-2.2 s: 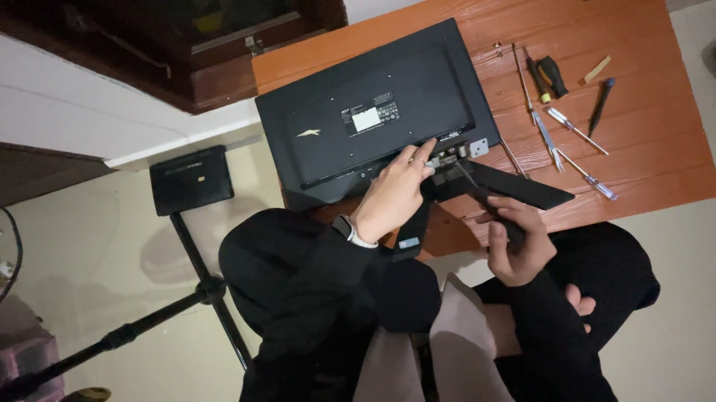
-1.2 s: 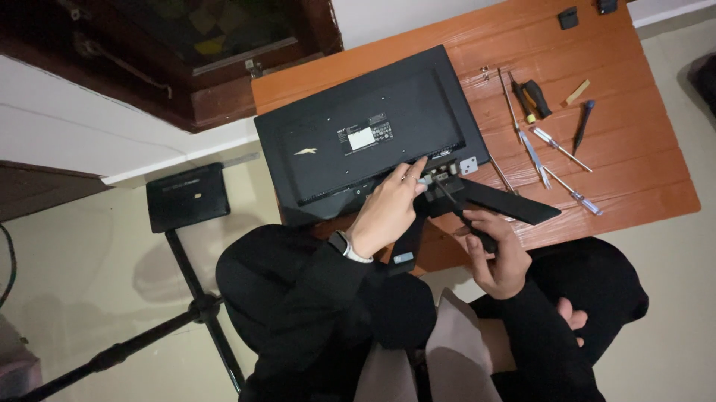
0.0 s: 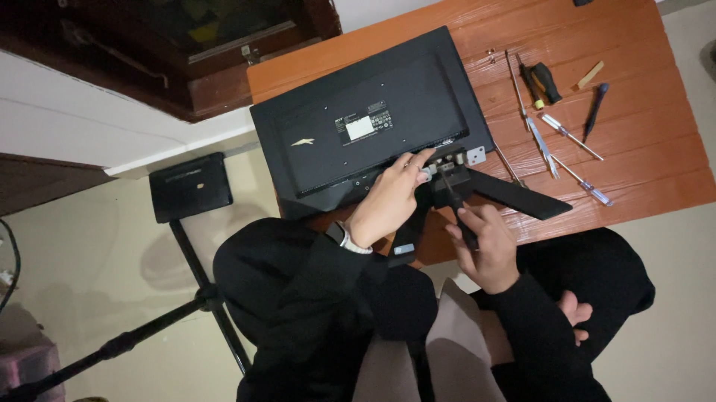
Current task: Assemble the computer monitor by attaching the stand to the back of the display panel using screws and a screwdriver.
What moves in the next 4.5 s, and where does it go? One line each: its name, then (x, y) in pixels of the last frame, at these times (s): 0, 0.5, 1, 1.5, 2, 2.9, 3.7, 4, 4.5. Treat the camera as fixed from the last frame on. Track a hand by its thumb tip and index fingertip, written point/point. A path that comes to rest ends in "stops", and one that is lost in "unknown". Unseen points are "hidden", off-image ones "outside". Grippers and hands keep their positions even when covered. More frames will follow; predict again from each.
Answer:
black-handled screwdriver: (458, 208) (449, 213) (445, 210) (455, 200) (450, 178) (473, 192) (460, 187) (452, 187) (470, 188)
black V-shaped monitor stand: (452, 186) (445, 189) (444, 188) (438, 184) (425, 179) (435, 188) stops
left hand: (424, 172)/(434, 149) (415, 167)/(428, 148) (410, 171)/(427, 149) (398, 181)/(417, 148) (387, 178)/(406, 139) (402, 185)/(416, 147) (402, 187)/(422, 147) (403, 182)/(421, 145) (405, 188)/(421, 148)
right hand: (450, 228)/(458, 210) (439, 227)/(446, 209) (449, 224)/(438, 209) (483, 224)/(453, 217) (450, 184)/(455, 162) (471, 192)/(489, 189) (498, 218)/(469, 212) (464, 214)/(466, 185) (485, 203)/(495, 198)

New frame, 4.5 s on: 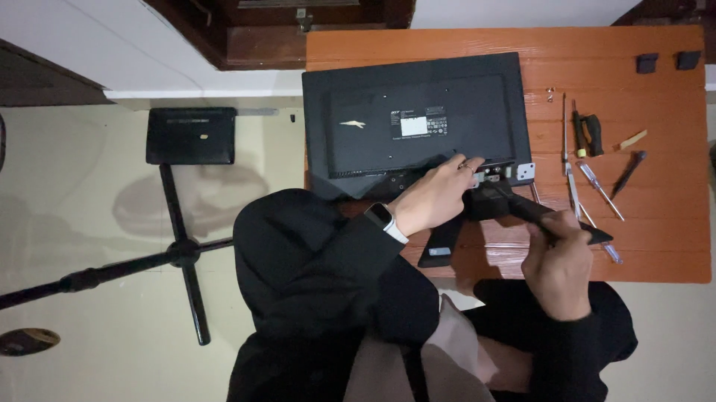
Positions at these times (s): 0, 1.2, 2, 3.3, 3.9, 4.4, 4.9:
black-handled screwdriver: (525, 210) (528, 217) (532, 212) (540, 209) (543, 211) (539, 224) (505, 207)
left hand: (454, 193)/(480, 159) (452, 199)/(480, 164) (450, 193)/(480, 160) (451, 186)/(478, 156) (451, 186)/(478, 156) (471, 183)/(477, 163) (471, 184)/(478, 161)
right hand: (535, 228)/(550, 226) (532, 224)/(555, 232) (563, 229)/(566, 223) (573, 223)/(588, 223) (576, 225)/(591, 225) (550, 220)/(545, 206) (485, 190)/(495, 181)

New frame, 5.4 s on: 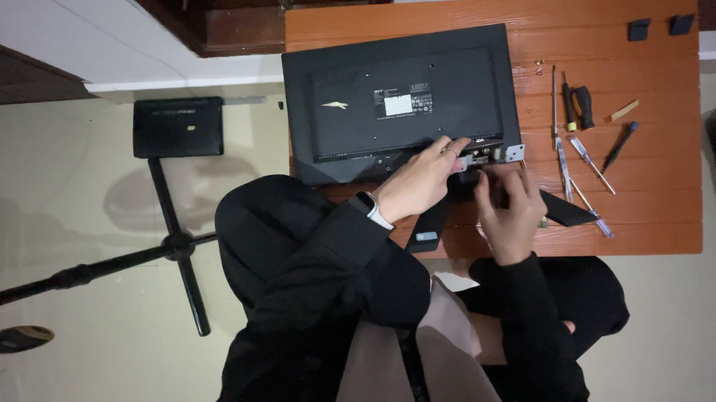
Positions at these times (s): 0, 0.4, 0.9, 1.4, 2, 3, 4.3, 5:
black-handled screwdriver: (497, 193) (489, 230) (494, 231) (492, 230) (500, 220) (501, 216) (526, 223) (522, 204)
left hand: (459, 166)/(465, 143) (456, 167)/(464, 144) (454, 168)/(463, 143) (456, 170)/(465, 145) (458, 165)/(464, 144) (457, 164)/(463, 142) (434, 173)/(465, 140) (434, 172)/(465, 138)
right hand: (485, 173)/(486, 168) (469, 230)/(473, 218) (479, 231)/(483, 221) (472, 227)/(477, 220) (484, 215)/(485, 206) (486, 210)/(485, 203) (527, 223)/(526, 216) (523, 211)/(536, 209)

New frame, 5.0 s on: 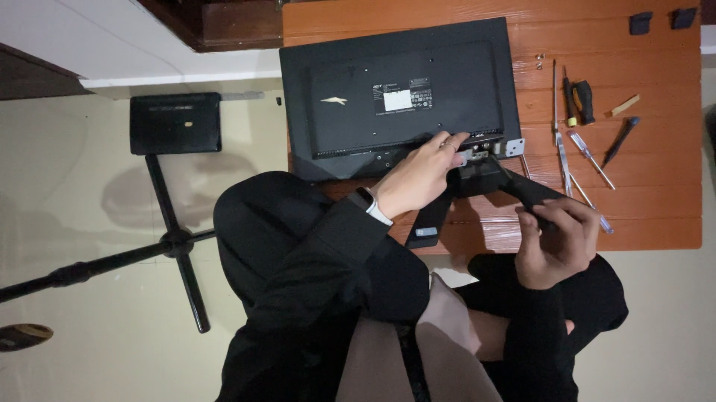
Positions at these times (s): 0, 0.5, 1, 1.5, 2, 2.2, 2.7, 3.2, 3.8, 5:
black-handled screwdriver: (526, 201) (526, 199) (530, 198) (532, 200) (529, 201) (527, 199) (519, 187) (516, 187) (530, 194) (517, 193)
left hand: (436, 169)/(467, 135) (436, 168)/(466, 134) (437, 168)/(466, 134) (438, 168)/(466, 135) (440, 167)/(468, 134) (443, 165)/(467, 134) (459, 158)/(469, 134) (457, 156)/(467, 132) (463, 161)/(472, 136) (468, 158)/(476, 132)
right hand: (526, 209)/(540, 206) (524, 207)/(538, 204) (531, 203)/(544, 202) (522, 194)/(550, 201) (519, 196)/(537, 203) (520, 196)/(539, 202) (536, 198)/(515, 203) (517, 202)/(523, 197) (555, 197)/(564, 196) (526, 209)/(517, 211)

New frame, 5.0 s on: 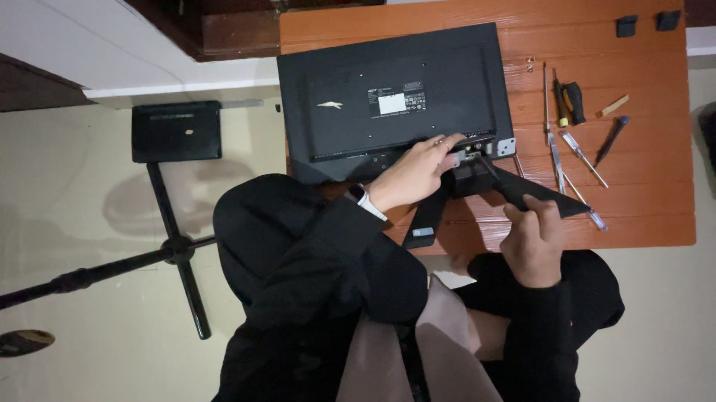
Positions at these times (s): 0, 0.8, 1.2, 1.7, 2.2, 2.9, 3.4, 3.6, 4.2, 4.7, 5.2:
right hand: (518, 208)/(510, 210) (516, 200)/(533, 193) (523, 206)/(535, 199) (517, 204)/(525, 201) (525, 207)/(518, 207) (546, 208)/(549, 195) (536, 205)/(545, 206) (528, 208)/(540, 205) (525, 206)/(526, 204) (524, 210)/(535, 201) (523, 207)/(548, 207)

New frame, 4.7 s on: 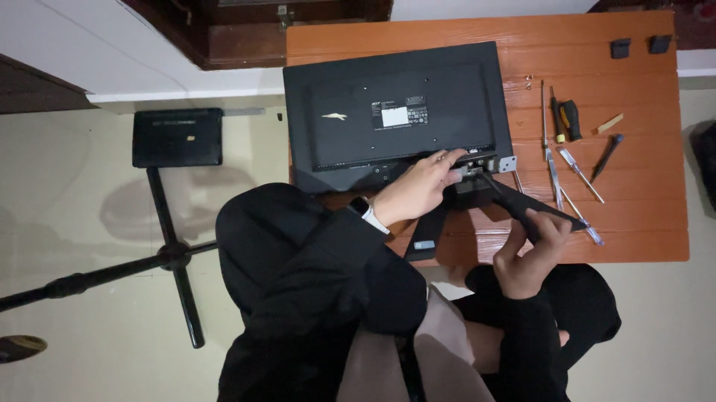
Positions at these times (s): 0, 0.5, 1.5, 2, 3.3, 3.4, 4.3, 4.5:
black-handled screwdriver: (512, 207) (518, 210) (521, 207) (521, 210) (522, 200) (522, 201) (538, 224) (509, 209)
right hand: (522, 220)/(532, 211) (520, 217)/(545, 217) (538, 218)/(550, 218) (525, 216)/(539, 213) (543, 214)/(550, 205) (541, 214)/(549, 207) (540, 218)/(546, 216) (495, 193)/(506, 190)

